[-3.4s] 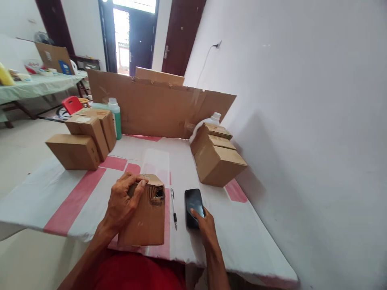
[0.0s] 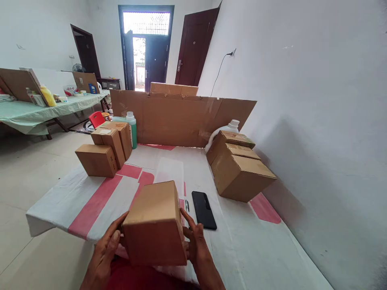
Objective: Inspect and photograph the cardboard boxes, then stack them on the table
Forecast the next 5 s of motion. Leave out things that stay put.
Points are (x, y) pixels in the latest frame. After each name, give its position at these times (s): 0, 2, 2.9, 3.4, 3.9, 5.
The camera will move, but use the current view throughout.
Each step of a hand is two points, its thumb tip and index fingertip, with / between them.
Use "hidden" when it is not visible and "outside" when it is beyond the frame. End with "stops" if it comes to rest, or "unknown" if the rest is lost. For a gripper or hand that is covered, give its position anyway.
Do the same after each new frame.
cardboard box with torn corner: (155, 224) (253, 199) stops
flat cardboard box with black ring mark: (97, 160) (97, 160) (149, 183) (141, 187) (158, 185) (158, 181)
left hand: (117, 228)/(128, 212) (114, 174)/(90, 168) (144, 214)/(135, 198) (127, 203)/(131, 196) (143, 208)/(136, 190) (149, 184)/(140, 172)
right hand: (198, 221)/(182, 208) (190, 218)/(191, 212) unknown

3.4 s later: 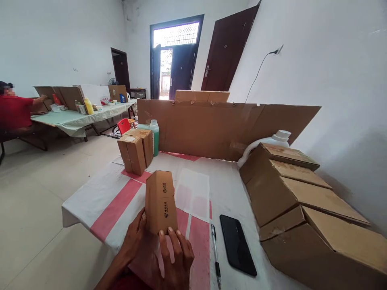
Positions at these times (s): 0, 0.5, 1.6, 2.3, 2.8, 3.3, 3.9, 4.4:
ballpoint pen: (215, 255) (215, 255) (215, 255) (213, 236) (205, 233) (210, 241) (208, 237) hidden
flat cardboard box with black ring mark: (161, 202) (179, 205) (179, 198) (181, 246) (178, 245) (180, 247) (182, 243) (184, 242)
left hand: (144, 214)/(149, 207) (161, 225)/(155, 203) (168, 198)/(160, 182) (169, 228)/(158, 199) (170, 231)/(159, 201) (170, 230)/(160, 203) (168, 224)/(159, 202) (177, 224)/(167, 199)
right hand: (157, 253)/(161, 234) (193, 235)/(200, 222) (192, 203)/(186, 202) (212, 245)/(214, 251) (209, 230)/(201, 225) (206, 233)/(199, 234) (207, 227)/(212, 235) unknown

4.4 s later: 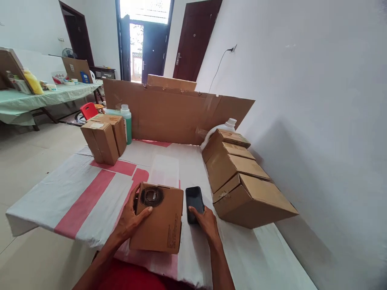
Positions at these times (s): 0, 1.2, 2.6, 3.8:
black smartphone: hidden (154, 230) (191, 209) (192, 208)
flat cardboard box with black ring mark: (157, 217) (171, 206) (147, 213) (153, 221)
left hand: (151, 205)/(141, 184) (151, 211)/(140, 185) (138, 197)/(134, 187) (130, 242)/(122, 209)

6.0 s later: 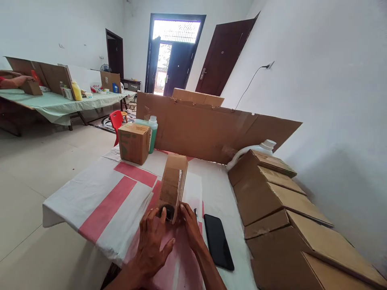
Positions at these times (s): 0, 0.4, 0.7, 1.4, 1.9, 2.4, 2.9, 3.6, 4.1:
ballpoint pen: (197, 216) (197, 216) (197, 216) (197, 216) (202, 225) (257, 248) (229, 238) (201, 223) (203, 230)
narrow taped cardboard box: (173, 185) (180, 201) (204, 204) (181, 212) (192, 264) (190, 275) (186, 273) (192, 268) (194, 272)
left hand: (169, 236)/(166, 211) (165, 225)/(159, 201) (174, 230)/(165, 199) (159, 189)/(156, 179) (177, 225)/(174, 201) (183, 243)/(177, 203) (182, 241)/(179, 205) (181, 231)/(176, 202) (183, 233)/(177, 203)

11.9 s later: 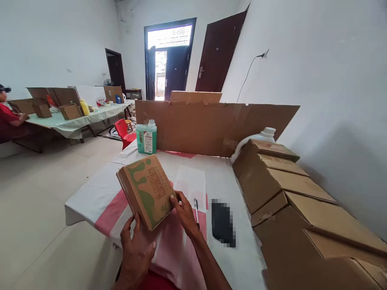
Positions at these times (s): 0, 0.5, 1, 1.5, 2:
cardboard box with green print: (146, 192) (144, 193) (157, 183) (143, 170) (150, 178)
left hand: (147, 238)/(137, 217) (148, 230)/(134, 208) (154, 214)/(137, 187) (136, 184)/(123, 166) unknown
right hand: (171, 196)/(169, 195) (175, 193)/(167, 190) (194, 184)/(182, 178) (161, 171)/(157, 164) (169, 176)/(160, 182)

